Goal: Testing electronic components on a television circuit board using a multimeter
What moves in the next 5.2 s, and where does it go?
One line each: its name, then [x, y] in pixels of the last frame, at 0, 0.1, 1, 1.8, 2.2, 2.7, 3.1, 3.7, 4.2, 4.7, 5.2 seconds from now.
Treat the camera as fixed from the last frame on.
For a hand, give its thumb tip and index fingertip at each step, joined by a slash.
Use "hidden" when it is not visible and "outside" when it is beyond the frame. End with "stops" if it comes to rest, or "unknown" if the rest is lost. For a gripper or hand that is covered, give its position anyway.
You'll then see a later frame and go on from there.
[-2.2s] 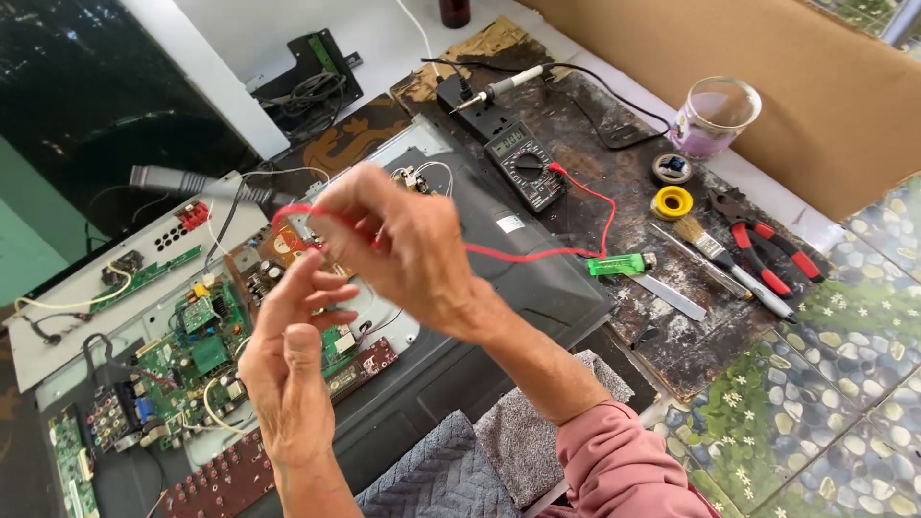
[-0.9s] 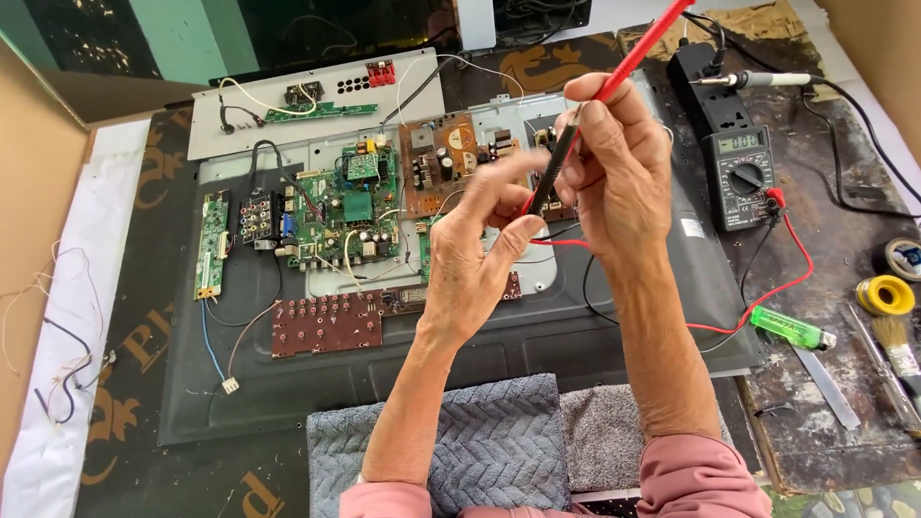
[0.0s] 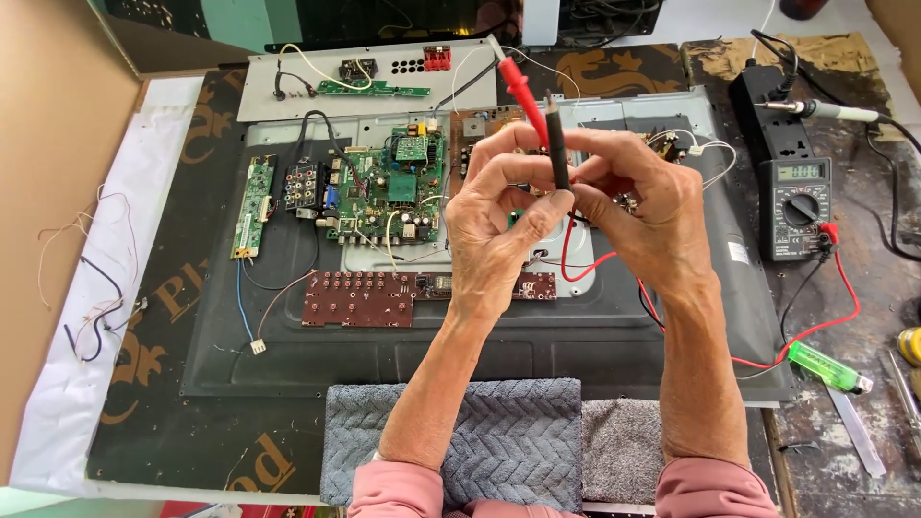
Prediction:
red multimeter probe: [527, 101] [506, 125] [502, 118] [486, 158] [543, 151] [668, 137] [671, 179] [683, 176] [680, 171] [682, 170] [672, 172]
black multimeter probe: [557, 151] [562, 149] [570, 127] [647, 118] [466, 133] [506, 139] [548, 200] [574, 197] stops
left hand: [567, 196]/[568, 176] [568, 198]/[562, 173] [539, 172]/[553, 154] [524, 196]/[531, 180] [552, 193]/[544, 165] [490, 180]/[493, 152] [524, 212]/[526, 200] [546, 215]/[547, 206] stops
right hand: [558, 186]/[564, 140] [550, 196]/[561, 161] [546, 197]/[554, 190] [631, 166]/[662, 117] [531, 223]/[534, 197] [699, 163]/[689, 141] [711, 185]/[699, 184] [720, 181]/[711, 179] [723, 179]/[714, 173] [724, 181]/[716, 175] [710, 177]/[702, 177]

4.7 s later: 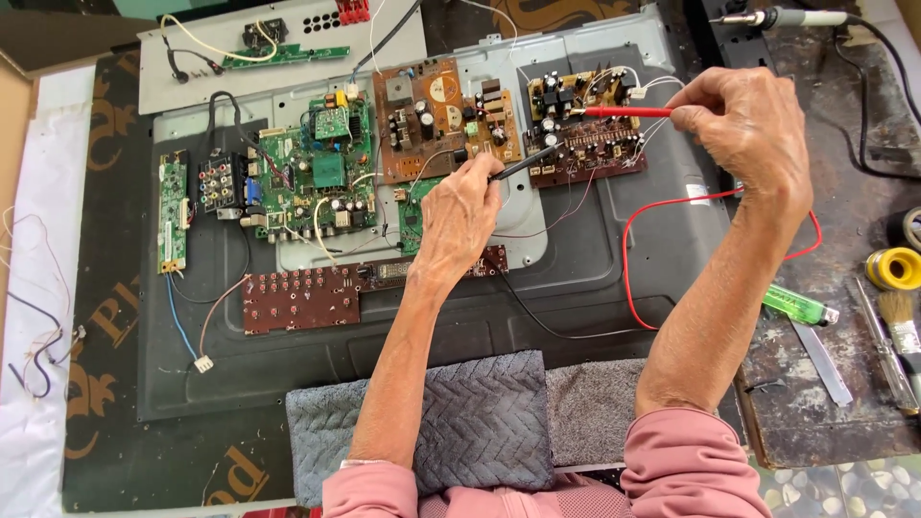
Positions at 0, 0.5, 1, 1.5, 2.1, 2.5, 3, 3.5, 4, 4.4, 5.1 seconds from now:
red multimeter probe: [633, 111] [622, 113] [617, 109] [634, 133] [635, 132] [635, 131] [630, 133] [628, 132] [612, 120] [533, 106] [528, 109]
black multimeter probe: [518, 165] [515, 161] [517, 161] [520, 162] [527, 167] [530, 168] [536, 169] [537, 169] [496, 145] [455, 131] [466, 138]
left hand: [485, 182]/[494, 175] [484, 181]/[488, 173] [483, 184]/[490, 175] [485, 184]/[494, 175] [495, 184]/[500, 178] [495, 186]/[505, 179] [508, 188]/[511, 179] [511, 186]/[512, 181] [469, 161]/[472, 160] [439, 151]/[432, 154] [456, 159]/[447, 155]
right hand: [679, 118]/[670, 111] [664, 115]/[655, 115] [644, 116]/[649, 115] [668, 129]/[664, 128] [668, 130]/[667, 125] [672, 131]/[666, 126] [666, 131]/[660, 129] [665, 131]/[660, 130] [656, 122]/[651, 119] [560, 109]/[567, 111] [556, 117]/[561, 122]

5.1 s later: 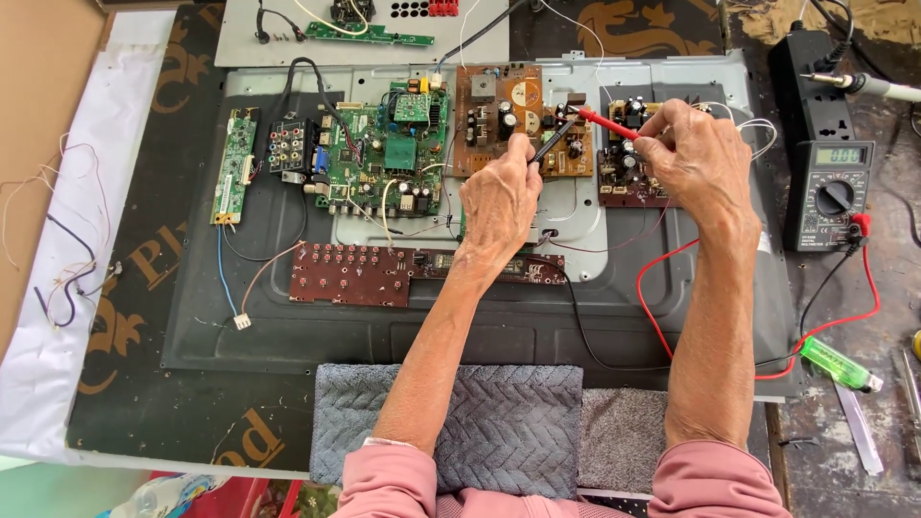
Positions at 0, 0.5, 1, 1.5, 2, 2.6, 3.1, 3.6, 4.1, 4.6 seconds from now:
red multimeter probe: [616, 128] [616, 128] [613, 128] [616, 128] [614, 99] [528, 112] [505, 106] [481, 91] [473, 97] [461, 91]
black multimeter probe: [548, 145] [551, 144] [552, 142] [557, 139] [561, 116] [562, 88] [548, 85] [542, 64] [536, 62] [530, 55]
black digital multimeter: [833, 196] [833, 196] [833, 196] [833, 196] [833, 196] [833, 196] [833, 196] [833, 196] [848, 185] [728, 245]
left hand: [532, 165]/[527, 159] [532, 166]/[528, 161] [533, 167]/[529, 162] [538, 170]/[535, 161] [536, 141]/[541, 117] [536, 133]/[540, 115] [524, 125]/[528, 108] [514, 111]/[526, 90] [505, 115]/[521, 89] [500, 111]/[514, 85]
right hand: [643, 141]/[647, 147] [641, 143]/[647, 148] [640, 144]/[646, 151] [641, 147]/[645, 140] [629, 130]/[631, 121] [561, 144]/[565, 140] [557, 137]/[555, 132] [890, 146]/outside [794, 208]/[882, 152] [682, 273]/[754, 203]

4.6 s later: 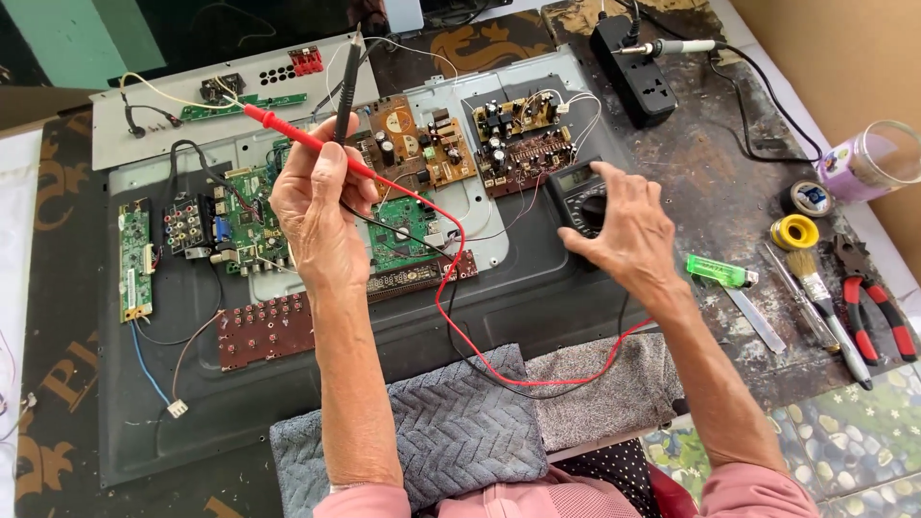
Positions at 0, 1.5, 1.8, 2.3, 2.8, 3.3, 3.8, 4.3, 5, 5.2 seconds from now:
red multimeter probe: [298, 135] [326, 137] [304, 138] [340, 132] [399, 105] [419, 130] [414, 141] [410, 140] [396, 158] [394, 164]
black multimeter probe: [347, 94] [378, 103] [358, 102] [382, 117] [334, 127] [330, 169] [312, 173] [299, 181] [278, 195] [278, 195]
left hand: [335, 144]/[346, 120] [362, 148]/[371, 126] [347, 146]/[348, 124] [360, 165]/[368, 139] [314, 161]/[318, 151] [312, 192]/[309, 184] [292, 206]/[283, 192] [273, 213]/[272, 199] [258, 219]/[258, 215] [265, 217]/[260, 213]
right hand: [563, 239]/[596, 165] [509, 174]/[512, 140] [369, 209]/[366, 157] [383, 164]/[380, 148] [432, 130]/[430, 122] [444, 147]/[444, 139] [436, 152]/[439, 146] [433, 149]/[433, 150] [418, 160]/[418, 154] [413, 168]/[414, 161]

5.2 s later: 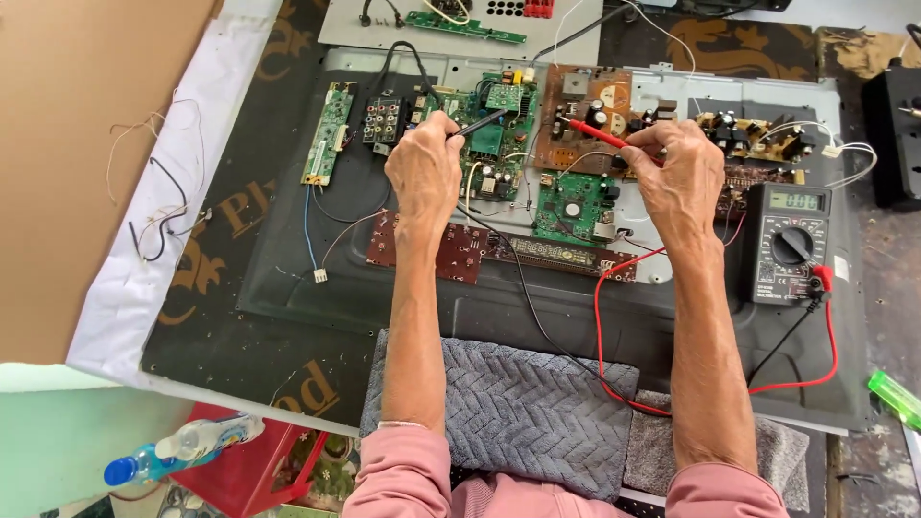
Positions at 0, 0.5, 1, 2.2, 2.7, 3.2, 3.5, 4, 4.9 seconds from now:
red multimeter probe: [604, 137] [601, 139] [555, 129] [543, 124] [544, 130] [542, 149] [540, 150] [553, 163] [552, 164]
black multimeter probe: [478, 124] [474, 123] [472, 120] [472, 117] [466, 123] [452, 149] [454, 152] [457, 171] [453, 170]
left hand: [457, 140]/[455, 135] [457, 138]/[455, 135] [453, 139]/[457, 131] [451, 137]/[456, 128] [440, 142]/[446, 136] [427, 163]/[432, 154] [433, 163]/[435, 157] [408, 178]/[426, 177] [403, 175]/[421, 179]
right hand: [622, 148]/[627, 142] [616, 152]/[625, 146] [593, 149]/[589, 146] [574, 147]/[572, 143] [583, 145]/[578, 142] [572, 158]/[573, 150] [565, 154]/[573, 150] [581, 160]/[586, 160] [579, 162]/[584, 162]

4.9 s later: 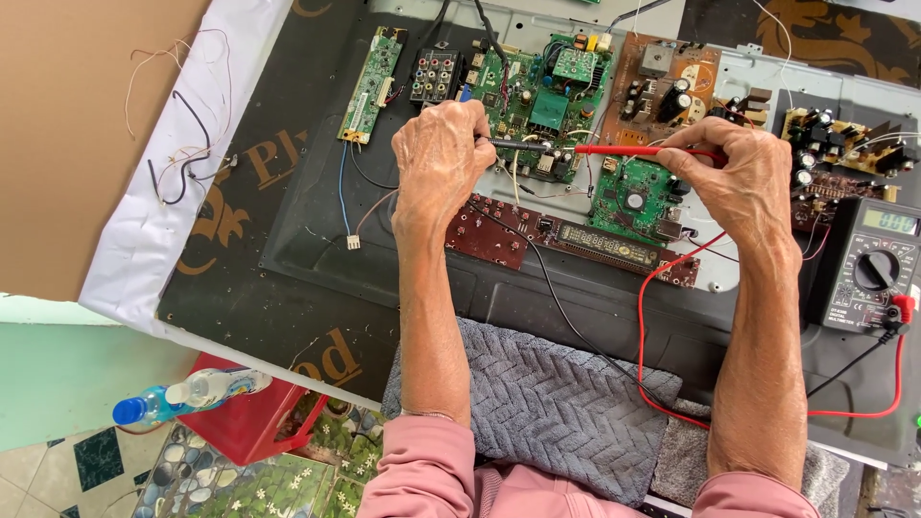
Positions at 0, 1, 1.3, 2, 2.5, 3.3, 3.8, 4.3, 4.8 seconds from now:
red multimeter probe: [627, 150] [613, 161] [612, 161] [634, 155] [634, 155] [628, 140] stops
black multimeter probe: [515, 144] [517, 144] [520, 144] [525, 144] [531, 147] [524, 125] [531, 133] [528, 134] [514, 73]
left hand: [458, 143]/[479, 150] [459, 145]/[478, 149] [464, 144]/[481, 148] [472, 144]/[491, 145] [479, 142]/[494, 148] [483, 129]/[492, 129] [489, 134]/[498, 138] [489, 131]/[495, 139] [491, 95]/[490, 88]
right hand: [660, 151]/[666, 151] [648, 164]/[650, 163] [647, 162]/[649, 161] [668, 155]/[673, 154] [669, 156]/[673, 155] [661, 143]/[666, 146] [660, 144]/[666, 148] [659, 145]/[662, 149] [662, 145]/[667, 141]

